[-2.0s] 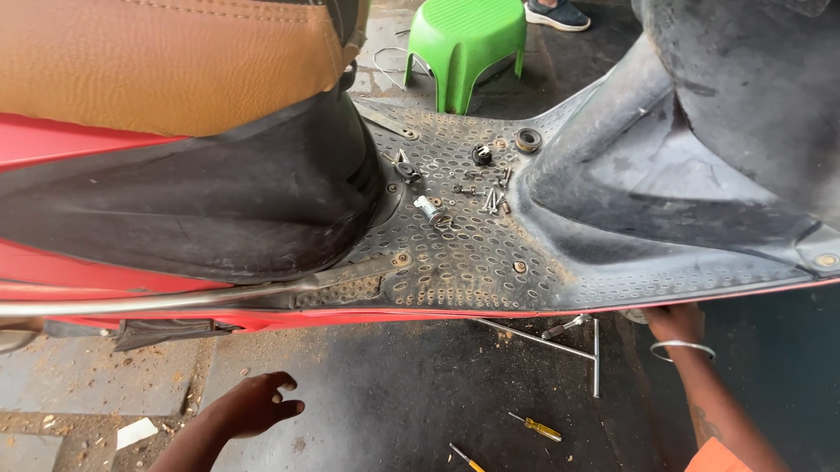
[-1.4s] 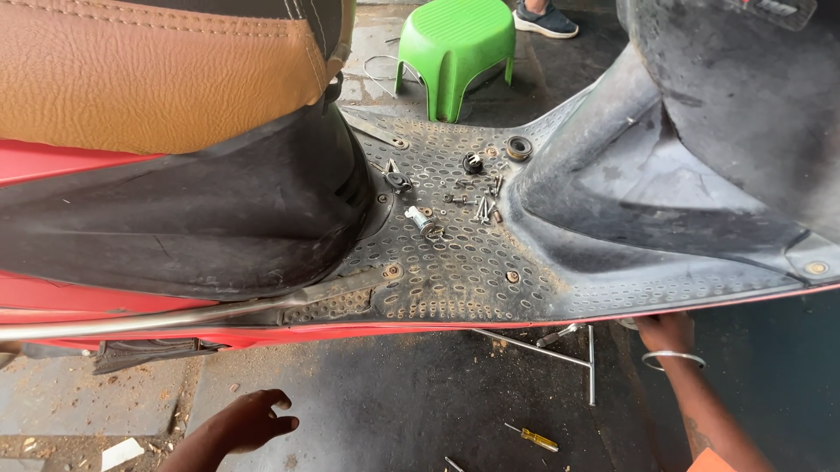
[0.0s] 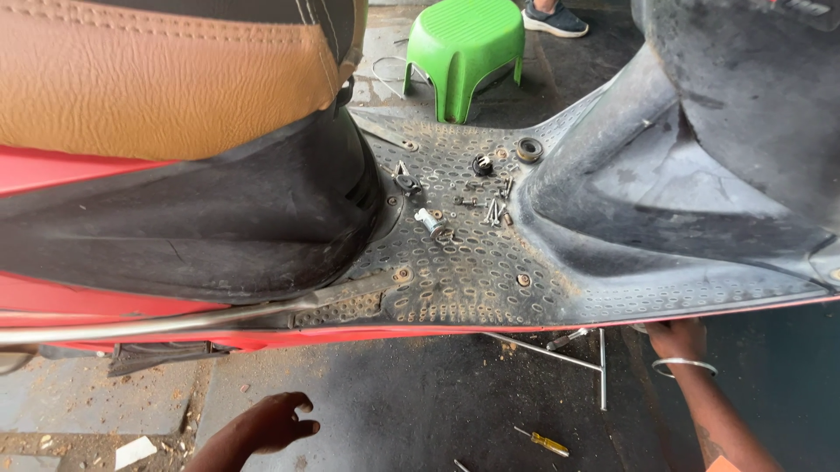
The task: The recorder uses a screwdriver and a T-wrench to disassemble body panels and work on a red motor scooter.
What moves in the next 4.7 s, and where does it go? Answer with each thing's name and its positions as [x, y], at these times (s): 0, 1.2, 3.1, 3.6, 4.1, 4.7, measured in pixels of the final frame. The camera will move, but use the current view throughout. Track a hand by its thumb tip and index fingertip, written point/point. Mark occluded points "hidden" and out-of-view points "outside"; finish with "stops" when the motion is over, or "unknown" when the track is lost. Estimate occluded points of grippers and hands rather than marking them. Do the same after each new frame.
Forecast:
left hand: [316, 427]/[308, 409] [258, 335]/[240, 323] [207, 316]/[207, 322] [65, 336]/[123, 294] [78, 310]/[140, 294] [49, 328]/[106, 319]
right hand: [641, 310]/[653, 308] [640, 289]/[650, 281] unknown

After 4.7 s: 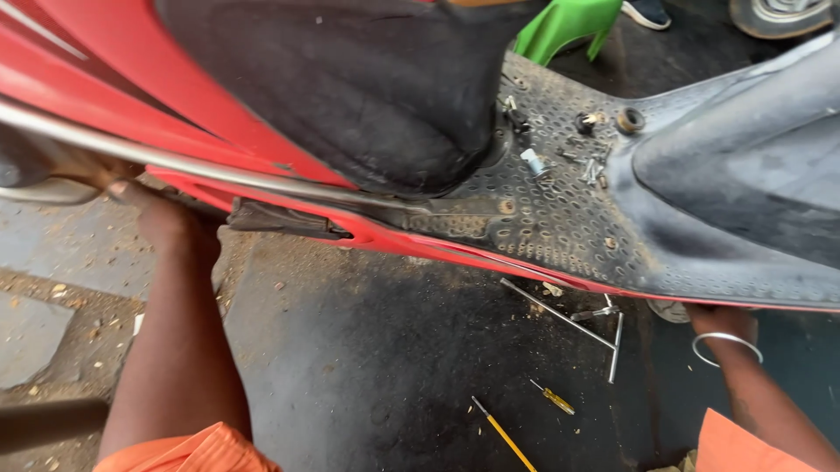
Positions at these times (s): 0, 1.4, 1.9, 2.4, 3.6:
left hand: [113, 186]/[157, 195] [150, 173]/[154, 192] [149, 171]/[148, 198] [156, 171]/[155, 192] [160, 170]/[164, 191]

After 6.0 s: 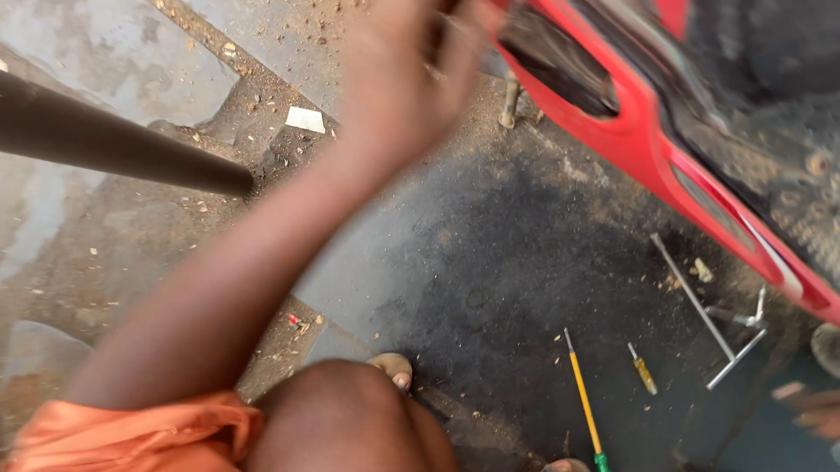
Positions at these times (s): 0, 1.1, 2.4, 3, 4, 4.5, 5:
black folding passenger footrest: [554, 59] [445, 153] stops
small silver bolt: hidden hidden hidden hidden outside [769, 141] [636, 181]
left hand: [490, 0]/[468, 2] [533, 66]/[543, 28] [488, 76]/[480, 48] [412, 162]/[420, 161] unknown

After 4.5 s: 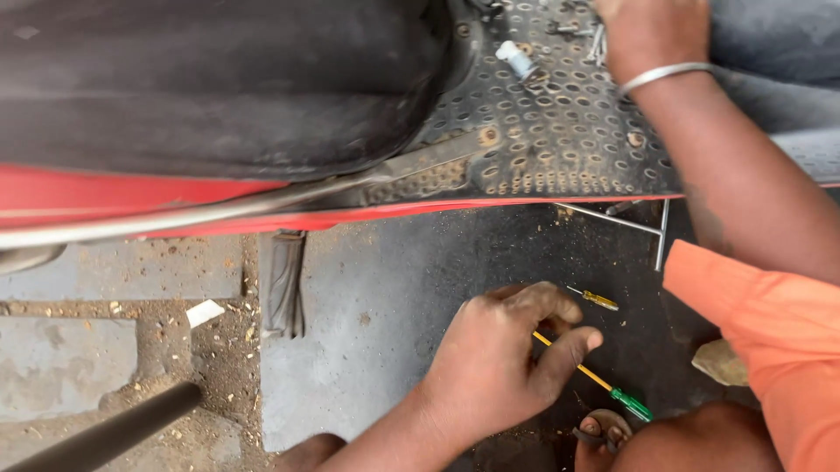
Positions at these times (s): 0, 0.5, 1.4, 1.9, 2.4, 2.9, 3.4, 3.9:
small silver bolt: [535, 135] [446, 253] hidden hidden hidden hidden hidden hidden
left hand: [596, 339]/[569, 326] [309, 333]/[289, 295] [284, 270]/[264, 257] [293, 248]/[279, 242] [290, 232]/[276, 230] [288, 229]/[269, 219] [319, 216]/[319, 208] [325, 214]/[328, 215]
right hand: [610, 8]/[617, 9] [466, 262]/[453, 246] [303, 342]/[334, 305] [287, 344]/[313, 288] [255, 353]/[279, 292] [295, 329]/[302, 284] [277, 331]/[299, 281] [282, 326]/[299, 279]

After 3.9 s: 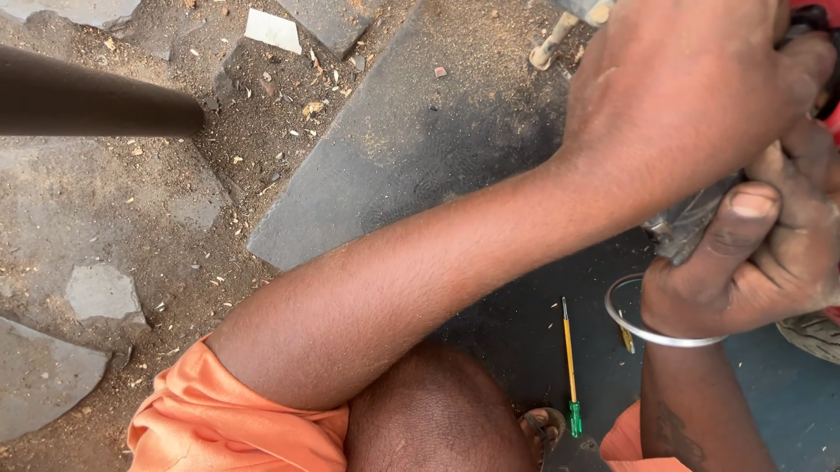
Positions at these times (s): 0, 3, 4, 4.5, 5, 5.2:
steel T-handle socket wrench: hidden [628, 240] [614, 273] [570, 228] [568, 178] [577, 186]
right hand: [743, 193]/[722, 122] [656, 278]/[661, 276] [652, 359]/[637, 336] [560, 379]/[552, 354] [556, 301]/[547, 289] [564, 305]/[554, 293]

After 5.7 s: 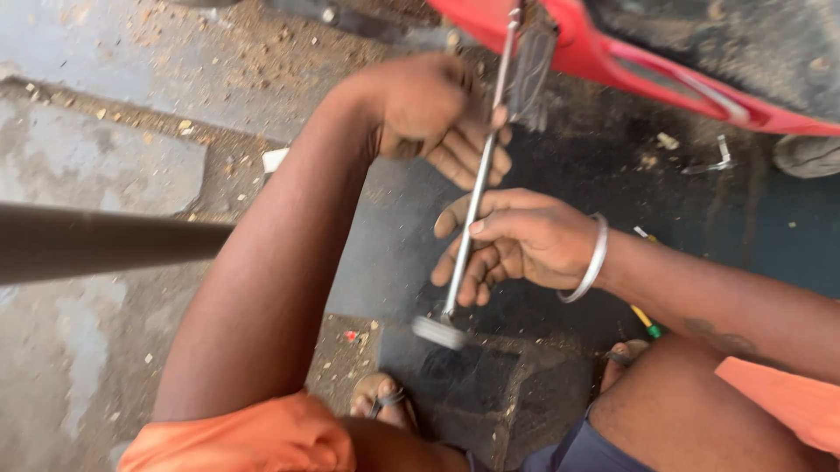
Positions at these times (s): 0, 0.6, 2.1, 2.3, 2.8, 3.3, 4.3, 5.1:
steel T-handle socket wrench: [483, 170] [450, 186] [484, 157] [482, 155] [474, 150] [485, 161] [467, 162] [462, 163]
left hand: [495, 105]/[491, 129] [483, 130]/[471, 147] [511, 114]/[499, 122] [514, 116]/[494, 115] [509, 115]/[478, 122] [513, 106]/[488, 128] [494, 75]/[491, 110] [439, 216]/[430, 271]
right hand: [469, 226]/[446, 233] [425, 259]/[421, 265] [446, 249]/[448, 252] [448, 272]/[466, 267] [484, 288]/[440, 299] [462, 292]/[483, 279] [394, 266]/[465, 176] [469, 224]/[476, 208]

